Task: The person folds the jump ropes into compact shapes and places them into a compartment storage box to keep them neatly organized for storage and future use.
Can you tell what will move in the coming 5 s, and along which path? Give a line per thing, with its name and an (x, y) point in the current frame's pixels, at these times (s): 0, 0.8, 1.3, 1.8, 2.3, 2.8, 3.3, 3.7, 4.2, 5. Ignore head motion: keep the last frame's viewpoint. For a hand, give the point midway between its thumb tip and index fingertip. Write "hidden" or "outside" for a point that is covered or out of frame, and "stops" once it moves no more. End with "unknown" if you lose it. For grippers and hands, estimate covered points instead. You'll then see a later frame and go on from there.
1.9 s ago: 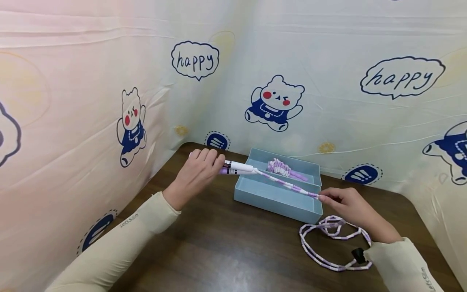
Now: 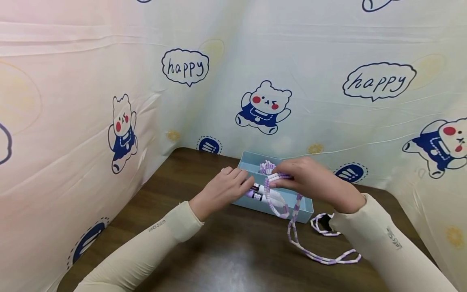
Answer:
purple and white beaded jump rope: (271, 200) (276, 203) (276, 197) (273, 192) (267, 181) (256, 170) (254, 169) (257, 173) (259, 213) (264, 198)
left hand: (239, 184) (249, 185) (249, 181) (247, 180) (241, 174) (229, 164) (228, 166) (232, 169) (237, 180) (236, 181)
right hand: (265, 186) (259, 178) (255, 180) unknown

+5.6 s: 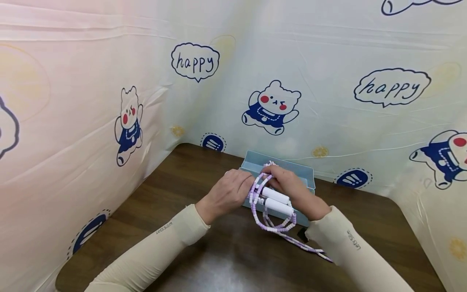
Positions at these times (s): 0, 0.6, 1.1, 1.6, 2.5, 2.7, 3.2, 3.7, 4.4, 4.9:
purple and white beaded jump rope: (272, 204) (272, 201) (271, 195) (270, 193) (265, 183) (262, 179) (269, 184) (265, 174) (255, 165) (260, 181)
left hand: (245, 182) (248, 181) (248, 182) (248, 181) (239, 173) (236, 169) (244, 173) (240, 167) (229, 162) (236, 173)
right hand: (257, 177) (254, 197) (232, 210) (229, 215) (227, 228) (246, 213) (247, 197) (229, 208) (251, 220) (253, 205)

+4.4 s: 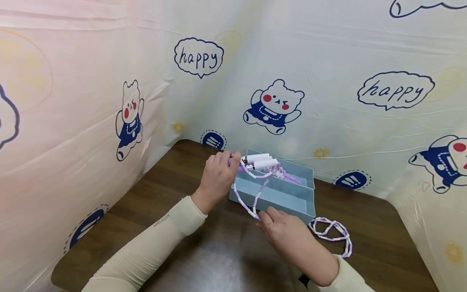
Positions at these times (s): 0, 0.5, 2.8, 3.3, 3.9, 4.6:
purple and white beaded jump rope: (258, 165) (262, 180) (269, 189) (258, 167) (246, 146) (247, 147)
left hand: (231, 161) (237, 171) (243, 170) (230, 155) (215, 140) (214, 142)
right hand: (252, 219) (256, 204) unknown

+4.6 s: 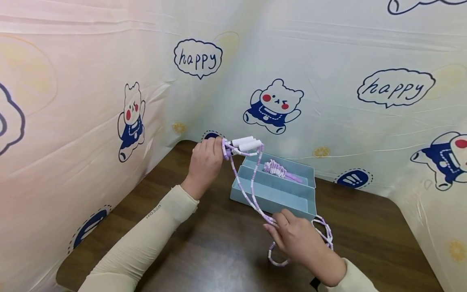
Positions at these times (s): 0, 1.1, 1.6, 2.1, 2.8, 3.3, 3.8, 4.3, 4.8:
purple and white beaded jump rope: (245, 147) (260, 192) (265, 203) (266, 208) (263, 197) (256, 173) (247, 161) (248, 161) (256, 172)
left hand: (213, 142) (238, 174) (241, 180) (243, 183) (241, 174) (231, 158) (223, 150) (219, 150) (230, 159)
right hand: (264, 226) (260, 191) (264, 176) (267, 171) (248, 191) (239, 211) (235, 221) (239, 229) (253, 211)

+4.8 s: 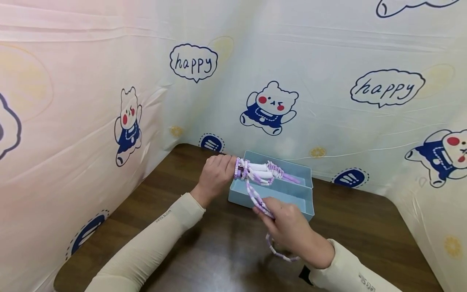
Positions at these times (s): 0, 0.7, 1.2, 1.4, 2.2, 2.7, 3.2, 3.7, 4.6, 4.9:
purple and white beaded jump rope: (252, 173) (264, 185) (271, 184) (275, 184) (284, 185) (283, 180) (285, 178) (286, 180) (287, 187) (287, 187)
left hand: (227, 161) (239, 169) (245, 168) (249, 168) (261, 168) (260, 165) (260, 163) (260, 166) (264, 171) (264, 171)
right hand: (250, 211) (265, 172) (276, 161) (280, 162) (286, 173) (277, 190) (268, 201) (273, 215) (292, 182) (290, 178)

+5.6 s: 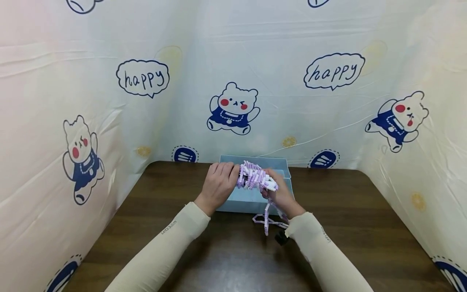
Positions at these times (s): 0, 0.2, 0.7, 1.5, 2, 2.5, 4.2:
purple and white beaded jump rope: (256, 178) (261, 177) (264, 165) (254, 162) (253, 174) (255, 183) (262, 172)
left hand: (231, 169) (235, 165) (238, 156) (229, 155) (228, 165) (233, 173) (237, 162)
right hand: (255, 177) (256, 180) (239, 194) (230, 210) (254, 207) (260, 182) unknown

